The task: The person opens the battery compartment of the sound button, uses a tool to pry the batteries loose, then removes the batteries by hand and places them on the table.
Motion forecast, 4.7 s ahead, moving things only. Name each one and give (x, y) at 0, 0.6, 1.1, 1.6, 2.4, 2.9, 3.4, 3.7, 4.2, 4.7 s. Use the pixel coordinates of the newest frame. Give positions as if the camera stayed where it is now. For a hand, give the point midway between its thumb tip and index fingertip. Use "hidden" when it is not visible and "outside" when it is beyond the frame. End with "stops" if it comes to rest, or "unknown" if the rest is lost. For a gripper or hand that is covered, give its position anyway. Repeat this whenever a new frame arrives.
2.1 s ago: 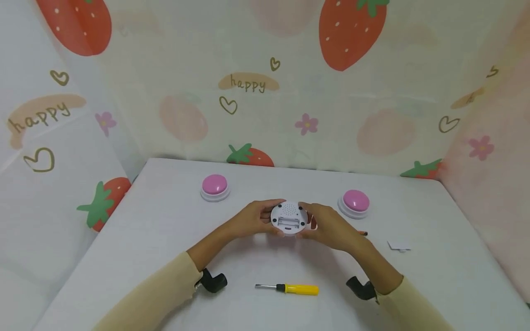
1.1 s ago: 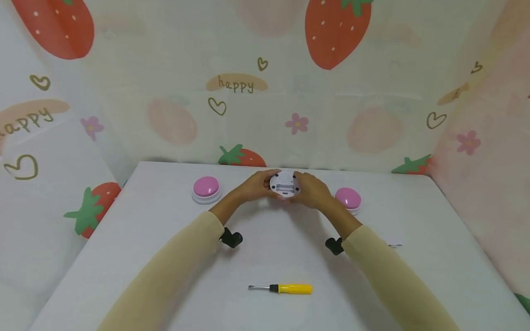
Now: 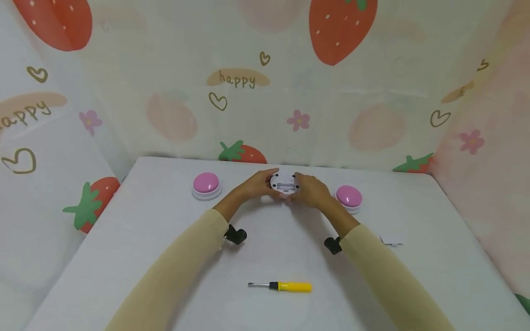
pink and white sound button: (206, 186) (206, 186) (206, 186) (206, 186) (206, 186) (210, 183) (229, 186) (244, 192) (265, 211) (268, 230)
left hand: (277, 181) (260, 177) (220, 171) (202, 178) (207, 183) (212, 181) (228, 183) (240, 190) (258, 205) (262, 219)
right hand: (287, 185) (290, 181) (258, 182) (232, 191) (217, 194) (223, 190) (240, 192) (253, 195) (272, 206) (274, 220)

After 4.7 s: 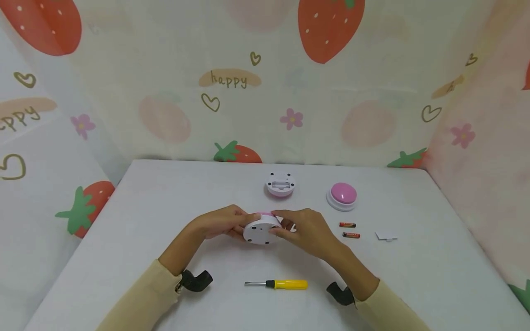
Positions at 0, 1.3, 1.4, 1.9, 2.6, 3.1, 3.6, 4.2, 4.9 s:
pink and white sound button: (263, 229) (273, 219) (272, 220) (271, 232) stops
white battery cover: (266, 236) (275, 227) (274, 228) (271, 239) (266, 241) stops
left hand: (257, 219) (265, 216) (265, 217) (267, 228) stops
right hand: (269, 220) (277, 221) (276, 223) (279, 240) (269, 231) (268, 238) (274, 245) (273, 242) (270, 239)

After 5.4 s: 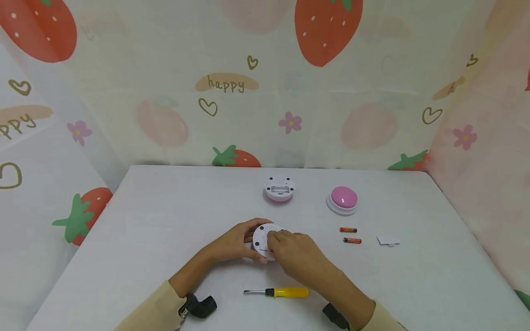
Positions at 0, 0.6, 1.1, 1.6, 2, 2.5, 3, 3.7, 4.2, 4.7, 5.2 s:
white battery cover: (264, 246) (265, 246) (265, 245) (285, 238) (316, 242) (355, 252) (382, 255) (386, 256) (387, 257) hidden hidden
right hand: (269, 244) (272, 244) (274, 244) (290, 241) (315, 242) (350, 251) (377, 253) (386, 256) (386, 255) (373, 252) (332, 247)

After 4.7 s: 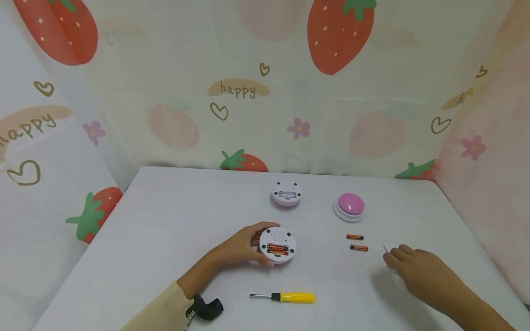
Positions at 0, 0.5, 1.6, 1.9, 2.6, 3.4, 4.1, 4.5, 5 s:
yellow-handled screwdriver: (282, 297) (282, 297) (282, 297) (282, 296) (283, 290) (303, 242) (311, 236) stops
right hand: (381, 260) (340, 253) (287, 289) (286, 291) (284, 286) (300, 242) (307, 234) (304, 236) (303, 235)

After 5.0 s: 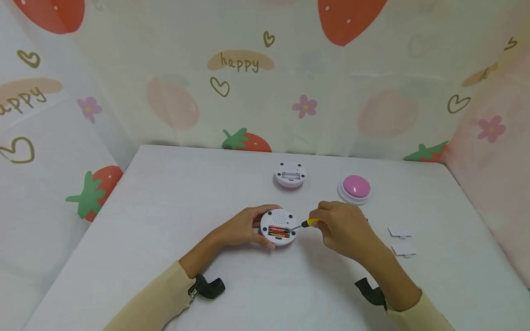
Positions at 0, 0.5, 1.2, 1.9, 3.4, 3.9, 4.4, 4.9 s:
yellow-handled screwdriver: (311, 222) (311, 222) (312, 222) (313, 224) (309, 228) stops
right hand: (306, 220) (307, 220) (309, 220) (309, 222) (303, 228) stops

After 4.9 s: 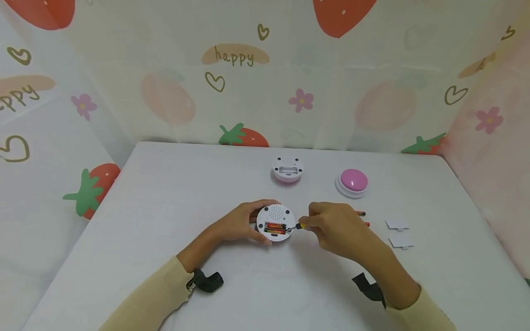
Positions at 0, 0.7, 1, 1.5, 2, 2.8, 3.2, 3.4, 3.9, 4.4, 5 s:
yellow-handled screwdriver: (303, 225) (303, 225) (302, 226) (305, 222) (307, 221) (308, 221) (309, 220) (307, 226) (286, 250) (275, 262) (277, 266)
right hand: (298, 224) (299, 223) (296, 226) (299, 220) (302, 217) (302, 217) (302, 218) (299, 223) (281, 246) (271, 257) (276, 262)

